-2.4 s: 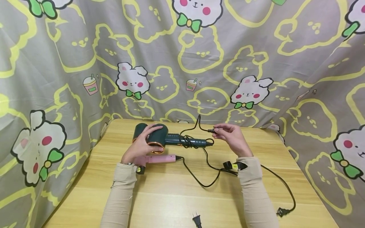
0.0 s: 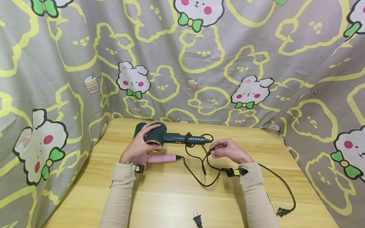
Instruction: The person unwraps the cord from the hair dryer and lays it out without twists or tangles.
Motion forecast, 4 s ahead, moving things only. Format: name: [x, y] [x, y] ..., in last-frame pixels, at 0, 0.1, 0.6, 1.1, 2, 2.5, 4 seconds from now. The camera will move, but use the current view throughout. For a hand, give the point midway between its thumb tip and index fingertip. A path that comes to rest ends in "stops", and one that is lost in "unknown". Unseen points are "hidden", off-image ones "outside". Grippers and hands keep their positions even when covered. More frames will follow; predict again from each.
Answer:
black power cord with plug: [200, 158] [200, 156] [198, 144] [201, 137] [196, 128] [190, 130] [191, 154]
right hand: [211, 152] [211, 151] [214, 143] [215, 136] [214, 128] [212, 129] [210, 148]

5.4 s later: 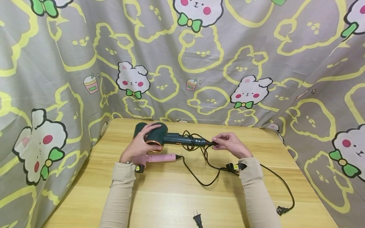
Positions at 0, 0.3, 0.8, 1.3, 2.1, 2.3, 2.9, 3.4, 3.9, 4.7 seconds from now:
black power cord with plug: [193, 142] [193, 141] [195, 134] [192, 129] [187, 127] [184, 131] [188, 146] [188, 151] [191, 156] [196, 157]
right hand: [213, 141] [214, 136] [215, 132] [214, 128] [213, 129] [212, 132] [209, 142] [208, 147] [210, 153] [212, 146]

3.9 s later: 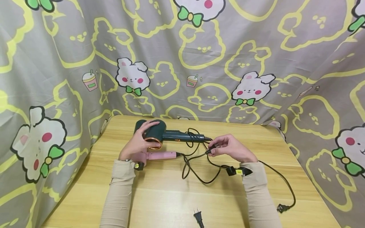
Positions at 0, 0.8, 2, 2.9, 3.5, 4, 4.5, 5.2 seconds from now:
black power cord with plug: [192, 155] [196, 155] [194, 135] [194, 131] [192, 135] [185, 144] [187, 142] [190, 131]
right hand: [211, 151] [213, 144] [210, 132] [208, 125] [202, 142] [197, 168] [198, 167] [203, 144]

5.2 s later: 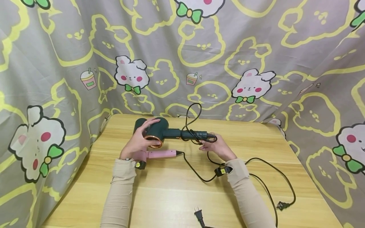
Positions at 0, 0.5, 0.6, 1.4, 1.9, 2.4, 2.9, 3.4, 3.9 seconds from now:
black power cord with plug: [189, 130] [194, 135] [193, 135] [189, 132] [187, 129] [186, 128] [195, 132] [205, 160] [201, 175]
right hand: [203, 142] [215, 129] [217, 128] [224, 115] [227, 111] [232, 114] [244, 125] [260, 142] [218, 152]

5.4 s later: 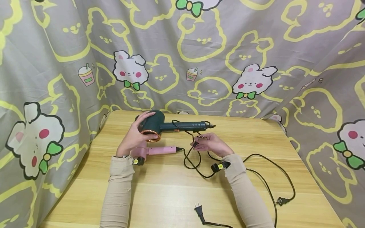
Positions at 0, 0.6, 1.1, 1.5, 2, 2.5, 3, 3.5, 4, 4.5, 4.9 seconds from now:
dark green hair dryer: [163, 126] [166, 131] [167, 135] [168, 136] [163, 134] [152, 130] [148, 130] [139, 130] [132, 138] [137, 152] [135, 160]
black power cord with plug: [189, 153] [200, 144] [202, 137] [202, 132] [206, 126] [210, 126] [213, 126] [215, 131] [215, 145] [219, 151] [219, 153]
left hand: [155, 125] [158, 131] [161, 134] [161, 135] [157, 133] [144, 130] [139, 129] [130, 131] [123, 138] [128, 152] [126, 162]
right hand: [194, 141] [202, 129] [209, 115] [215, 106] [229, 98] [250, 105] [260, 112] [260, 119] [256, 136] [255, 155] [254, 170]

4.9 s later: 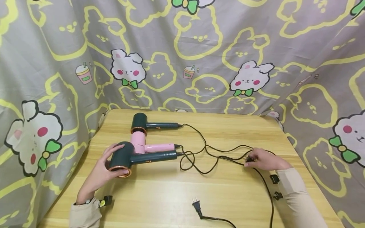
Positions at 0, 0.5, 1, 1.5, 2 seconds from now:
dark green hair dryer: [133, 158] [134, 170] [135, 175] stops
black power cord with plug: [217, 150] [224, 152] [225, 155] [212, 152] [213, 141]
left hand: [124, 159] [126, 172] [126, 175] stops
right hand: [251, 166] [253, 194] [241, 181] [203, 158] [210, 144]

